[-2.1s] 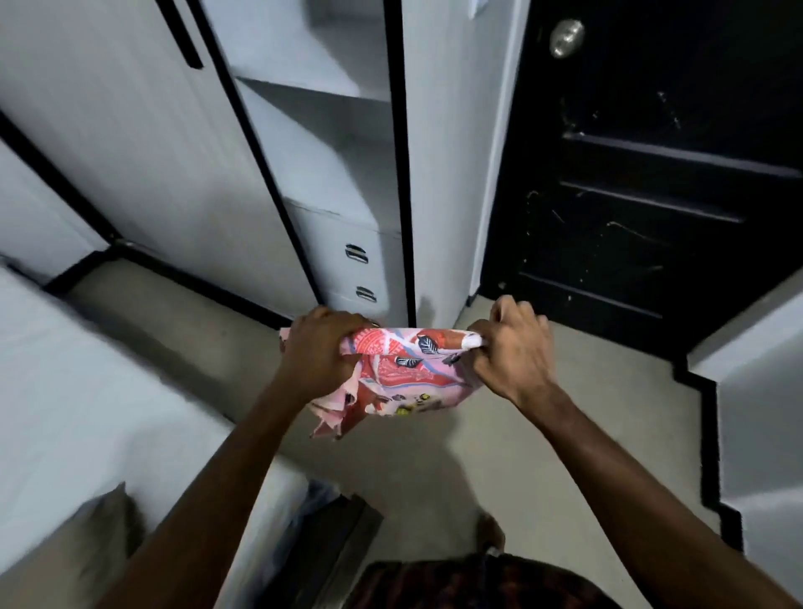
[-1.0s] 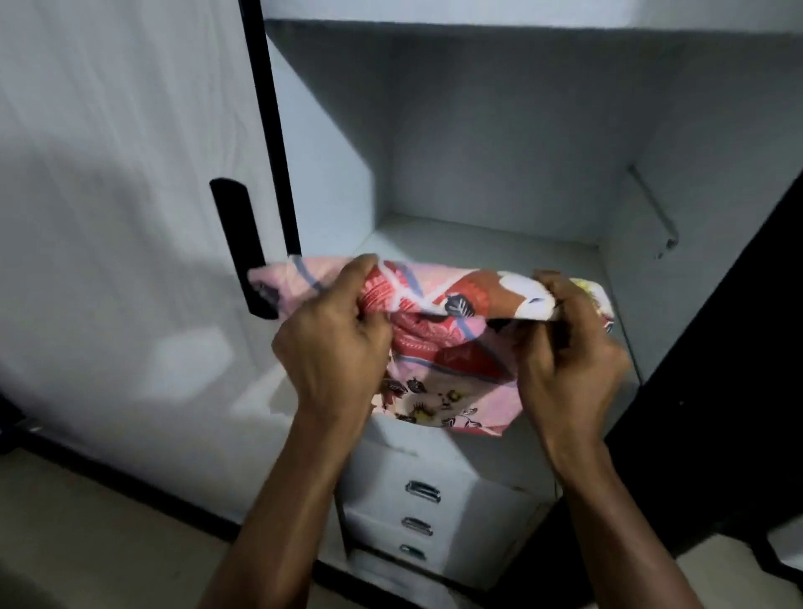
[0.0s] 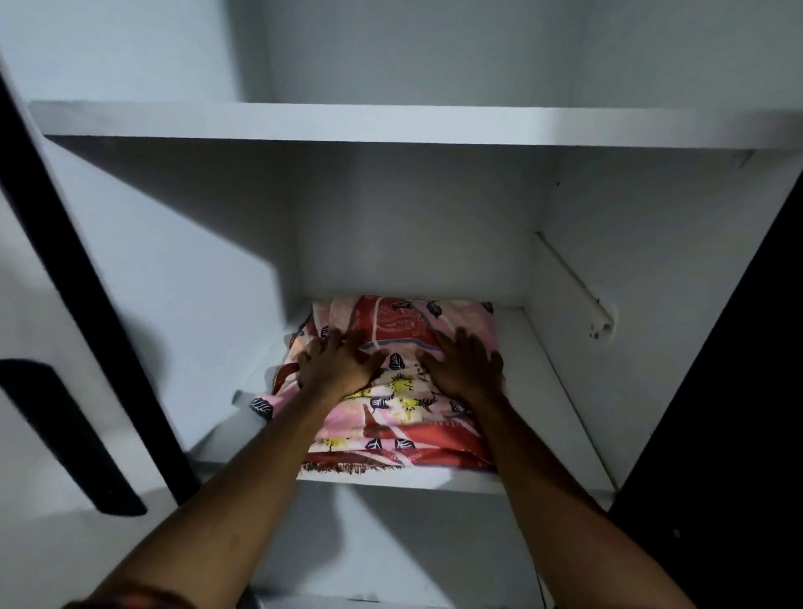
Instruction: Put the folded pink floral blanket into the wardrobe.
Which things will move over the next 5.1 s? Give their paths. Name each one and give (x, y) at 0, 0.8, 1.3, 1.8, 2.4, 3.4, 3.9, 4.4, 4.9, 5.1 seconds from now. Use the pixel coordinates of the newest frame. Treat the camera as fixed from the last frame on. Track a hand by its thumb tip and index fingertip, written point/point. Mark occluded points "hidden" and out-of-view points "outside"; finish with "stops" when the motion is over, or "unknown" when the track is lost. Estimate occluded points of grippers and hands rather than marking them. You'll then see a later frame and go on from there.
pink floral blanket: (395, 383) (383, 373) (389, 396) hidden hidden hidden hidden hidden hidden hidden
left hand: (387, 352)/(366, 331) (389, 403)/(378, 375) outside outside outside unknown
right hand: (419, 350)/(438, 328) (407, 396)/(430, 367) (465, 601)/(459, 573) outside unknown

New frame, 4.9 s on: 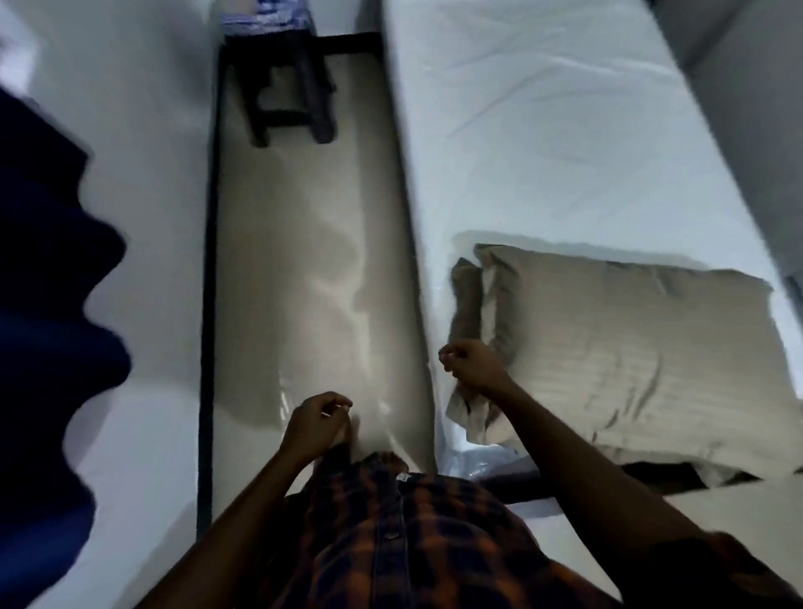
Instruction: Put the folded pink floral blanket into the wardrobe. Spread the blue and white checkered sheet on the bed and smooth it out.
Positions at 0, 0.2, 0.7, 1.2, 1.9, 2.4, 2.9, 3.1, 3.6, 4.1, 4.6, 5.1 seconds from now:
blue and white checkered sheet: (266, 15) (266, 15) (266, 15) (266, 15) (266, 15) (266, 15) (262, 12) (263, 14) outside outside (511, 54) (510, 61)
left hand: (346, 413)/(353, 412) (383, 349)/(390, 349) (422, 252)/(428, 256) (323, 160)/(330, 163) (236, 37)/(241, 37) outside outside outside outside outside (467, 6)/(475, 8) (476, 24)/(486, 27)
right hand: (442, 359)/(441, 365) (490, 340)/(485, 342) (503, 298)/(497, 296) (409, 175)/(407, 184) (304, 27)/(301, 22) outside outside outside outside outside (505, 57)/(510, 76) (510, 58)/(509, 68)

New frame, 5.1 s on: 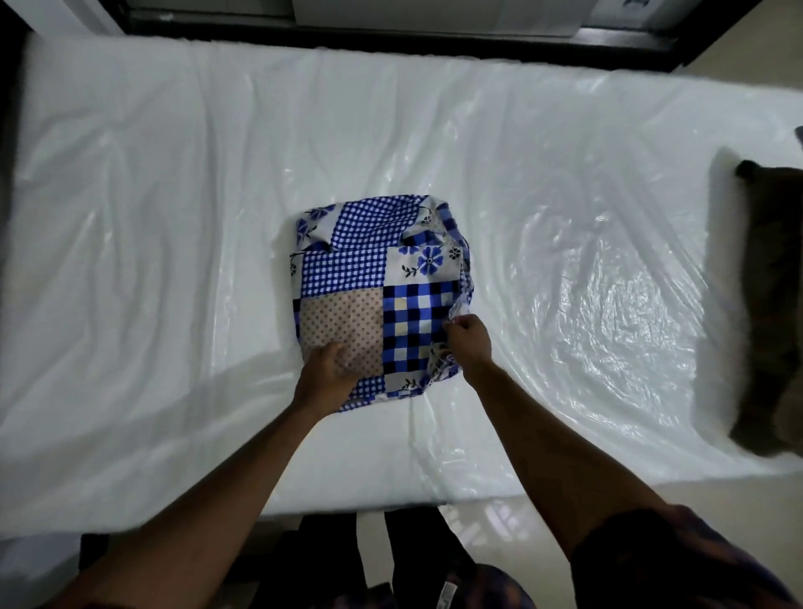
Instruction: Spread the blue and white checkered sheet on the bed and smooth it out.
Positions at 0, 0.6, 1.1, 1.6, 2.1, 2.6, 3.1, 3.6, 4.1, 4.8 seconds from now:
blue and white checkered sheet: (381, 299) (379, 302) (381, 305) (325, 330) (313, 352) (323, 336) (328, 337) (392, 307) (410, 291) (405, 297)
left hand: (359, 370)/(343, 343) (354, 294)/(354, 261) (363, 277)/(361, 281) (162, 348)/(189, 344) (261, 361)/(260, 334) (313, 358)/(287, 310) (304, 355)/(283, 315) (330, 317)/(309, 295) (380, 343)/(369, 319) (352, 372)/(328, 343)
right hand: (447, 324)/(450, 324) (432, 278)/(440, 244) (416, 276)/(426, 280) (158, 427)/(165, 375) (307, 333)/(332, 295) (314, 308)/(346, 266) (411, 272)/(413, 259) (648, 134)/(641, 132) (538, 280)/(549, 274) (511, 258)/(565, 262)

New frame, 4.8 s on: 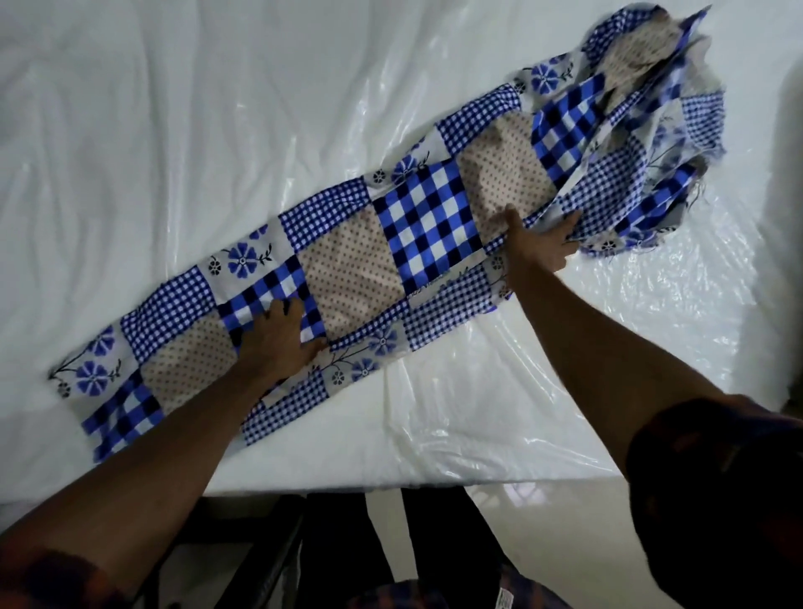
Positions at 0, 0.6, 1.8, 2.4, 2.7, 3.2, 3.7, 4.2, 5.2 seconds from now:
blue and white checkered sheet: (383, 257) (346, 265) (342, 264) (341, 303) (342, 333) (353, 333) (356, 349) (326, 351) (318, 344)
left hand: (320, 343)/(295, 310) (348, 351)/(338, 338) (365, 458)/(330, 431) (338, 487)/(343, 498) (363, 507)/(342, 519) (331, 475)/(345, 475) (267, 498)/(269, 491) (192, 528)/(185, 518) (339, 455)/(354, 455)
right hand: (507, 207)/(576, 212) (380, 149)/(411, 107) (386, 367)/(411, 319) (429, 445)/(425, 415) (428, 461)/(446, 421) (422, 471)/(411, 454) (444, 475)/(435, 453) (358, 478)/(353, 445) (339, 491)/(336, 475)

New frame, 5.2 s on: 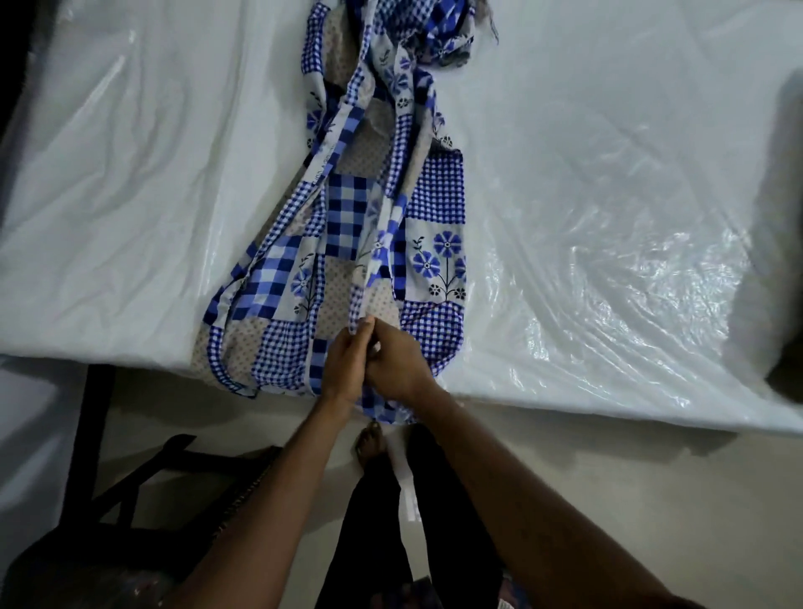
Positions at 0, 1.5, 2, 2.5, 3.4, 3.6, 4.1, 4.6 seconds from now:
blue and white checkered sheet: (364, 207) (342, 231) (361, 194) (370, 166) (353, 139) (348, 126) (357, 125) (366, 108)
left hand: (365, 320)/(377, 325) (187, 361)/(160, 339) (345, 177)/(338, 147) (383, 88)/(368, 82) (253, 26)/(246, 21) (326, 15)/outside outside outside
right hand: (360, 351)/(358, 340) (376, 361)/(386, 326) (391, 162)/(404, 141) (398, 93)/(390, 96) (459, 101)/(458, 86) (434, 52)/(458, 29) (429, 10)/outside outside/(474, 9)

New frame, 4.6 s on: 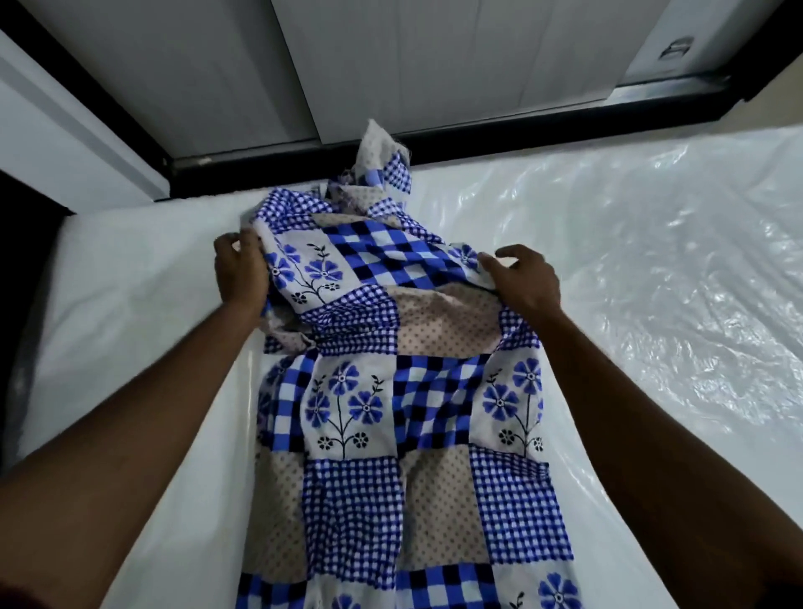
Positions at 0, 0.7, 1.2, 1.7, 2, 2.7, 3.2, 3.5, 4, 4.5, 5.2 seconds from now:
blue and white checkered sheet: (399, 408) (398, 406) (398, 412) (387, 424) (388, 419) (402, 392) (395, 403) (397, 423) (410, 449) (401, 503) (377, 550)
left hand: (248, 226)/(245, 241) (260, 239)/(263, 245) (258, 234)/(263, 235) (284, 252)/(258, 256) (328, 300)/(315, 309) (390, 317)/(362, 262) (302, 283)/(305, 270) (339, 319)/(306, 291) (274, 591)/(264, 595) outside outside
right hand: (480, 252)/(493, 253) (549, 192)/(535, 213) (469, 224)/(469, 218) (358, 337)/(338, 309) (408, 287)/(417, 266) (495, 220)/(516, 191) (490, 271)/(473, 252) (398, 361)/(412, 318) (361, 481)/(370, 429) outside outside

